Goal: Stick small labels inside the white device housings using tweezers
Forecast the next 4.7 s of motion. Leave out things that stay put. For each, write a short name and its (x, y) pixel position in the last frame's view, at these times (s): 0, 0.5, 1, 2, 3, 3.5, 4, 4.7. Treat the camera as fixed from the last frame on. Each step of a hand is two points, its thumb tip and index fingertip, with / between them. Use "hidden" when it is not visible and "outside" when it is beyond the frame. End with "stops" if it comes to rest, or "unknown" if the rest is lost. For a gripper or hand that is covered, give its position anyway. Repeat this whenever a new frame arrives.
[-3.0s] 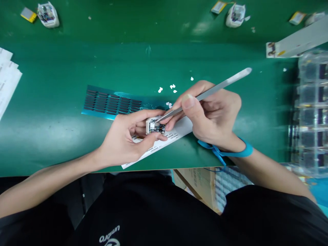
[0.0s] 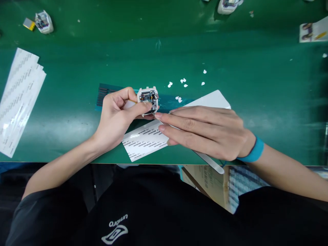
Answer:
metal tweezers: (192, 148) (193, 138) (191, 145) (205, 141) (187, 140) (189, 129) (200, 117) (180, 128)
white device housing with battery: (148, 100) (152, 93) (86, 23) (56, 18) stops
white device housing with battery: (44, 23) (44, 23) (44, 23) hidden (170, 109) (166, 107) (168, 116) (165, 112)
left hand: (153, 102)/(137, 110) (161, 95)/(148, 95) (113, 47)/(98, 35) (155, 69)/(145, 63) (169, 110)/(180, 98) (162, 110)/(174, 102) (170, 114)/(170, 113) (170, 109)/(159, 106)
right hand: (168, 137)/(160, 134) (169, 126)/(161, 118) (175, 135)/(160, 136) (181, 120)/(167, 118) (177, 117)/(162, 110) (175, 111)/(161, 108) (179, 104)/(167, 106) (185, 109)/(163, 105)

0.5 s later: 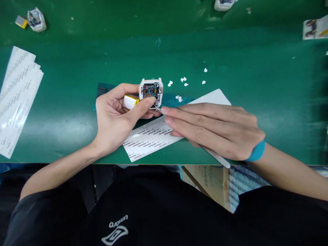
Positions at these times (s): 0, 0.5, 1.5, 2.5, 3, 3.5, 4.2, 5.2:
metal tweezers: (194, 139) (191, 146) (205, 141) (187, 140) (189, 129) (200, 117) (180, 128) (208, 106)
white device housing with battery: (151, 93) (82, 19) (49, 13) stops
white device housing with battery: (36, 20) (36, 20) (145, 75) (163, 110) (158, 108) (161, 117) (157, 113) (164, 119)
left hand: (161, 94)/(147, 94) (111, 45)/(96, 32) (154, 67)/(144, 61) (169, 110)/(180, 97) (162, 110)/(174, 101) (170, 114)/(170, 113) (170, 109)/(159, 106) (174, 125)/(175, 119)
right hand: (169, 126)/(161, 118) (175, 136)/(159, 137) (181, 119)/(167, 118) (177, 117)/(162, 110) (175, 111)/(161, 108) (179, 104)/(167, 105) (185, 108)/(162, 104) (171, 110)/(173, 114)

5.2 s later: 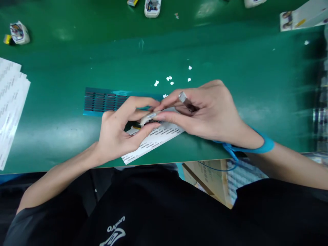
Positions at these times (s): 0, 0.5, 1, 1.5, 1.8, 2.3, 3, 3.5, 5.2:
metal tweezers: (189, 104) (197, 77) (196, 78) (198, 80) (219, 54) (203, 81) (199, 81) (209, 91) hidden
white device housing with battery: (150, 120) (160, 137) (158, 136) (157, 134) (154, 124) (156, 121) (154, 119) (117, 95) (103, 83)
white label backing sheet: (165, 131) (171, 122) (170, 120) (169, 120) (155, 124) stops
small white label: hidden hidden (166, 113) (165, 117) (169, 101) (155, 121) (154, 120) hidden hidden
left hand: (161, 124)/(160, 119) (162, 138)/(160, 136) (158, 134)/(164, 128) (157, 132)/(162, 126) (160, 122)/(161, 121) (163, 136)/(174, 112) (163, 136)/(174, 113) (128, 99)/(131, 91) (106, 81)/(105, 85)
right hand: (154, 110)/(159, 114) (178, 58)/(178, 101) (176, 71)/(175, 100) (179, 90)/(176, 99) (193, 50)/(193, 75) (173, 85)/(170, 108) (170, 84)/(168, 110) (163, 101)/(153, 103) unknown

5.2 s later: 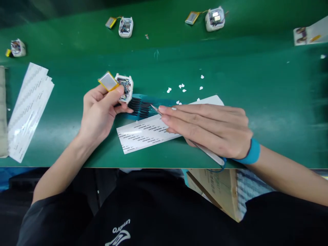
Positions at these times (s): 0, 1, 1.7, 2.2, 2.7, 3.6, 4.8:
metal tweezers: hidden (186, 140) (183, 135) (191, 131) (187, 127) (194, 138) (198, 140)
white device housing with battery: (124, 88) (140, 105) (135, 103) (110, 71) (65, 41) (49, 42) (49, 42)
white device housing with battery: (126, 27) (126, 27) (126, 27) (126, 27) (126, 27) (154, 114) (153, 115)
left hand: (124, 86)/(122, 89) (146, 103)/(139, 102) (149, 102)/(134, 93) (118, 72)/(102, 58) (103, 40)/(94, 22) (163, 106)/(156, 99) (158, 114)/(167, 106)

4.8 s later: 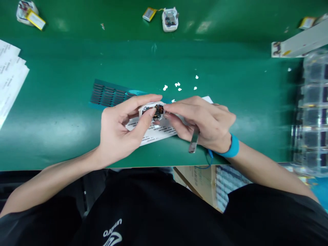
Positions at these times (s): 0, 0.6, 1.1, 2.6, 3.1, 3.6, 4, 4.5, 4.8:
metal tweezers: (194, 139) (202, 141) (206, 121) hidden (192, 114) (245, 126) (213, 82) (194, 86) (192, 88)
white device housing with battery: (153, 112) (158, 121) (156, 118) (158, 121) (160, 123) (165, 131) (170, 134) (169, 129) (168, 129)
white label backing sheet: (164, 128) (164, 128) (164, 128) (164, 128) (164, 128) (164, 128) (175, 120) (174, 123) (174, 123)
left hand: (156, 111)/(166, 103) (164, 118)/(168, 114) (162, 115)/(164, 114) (161, 123)/(162, 116) (162, 123)/(161, 118) (169, 132)/(172, 130) (164, 133)/(172, 134) (161, 129)/(166, 127) (161, 129)/(166, 127)
right hand: (166, 113)/(158, 111) (169, 113)/(158, 107) (184, 95)/(171, 85) unknown

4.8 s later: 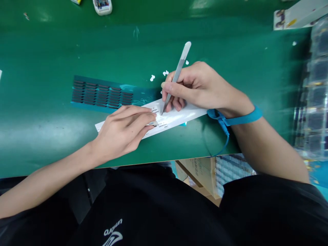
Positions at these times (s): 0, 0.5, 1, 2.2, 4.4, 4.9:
metal tweezers: (176, 77) (189, 60) (185, 76) (188, 76) hidden hidden
white device housing with battery: (152, 124) (149, 122) (144, 118) (147, 120) (107, 80) (116, 95)
small white label: (159, 117) (153, 108) (137, 119) (142, 116) hidden hidden
left hand: (149, 124)/(155, 122) (145, 121)/(156, 121) (147, 130)/(161, 109) (152, 122)/(159, 109) (114, 83)/(105, 93) (122, 97)/(108, 105)
right hand: (157, 95)/(167, 105) (174, 63)/(171, 85) (161, 80)/(155, 103) (155, 86)/(156, 107) unknown

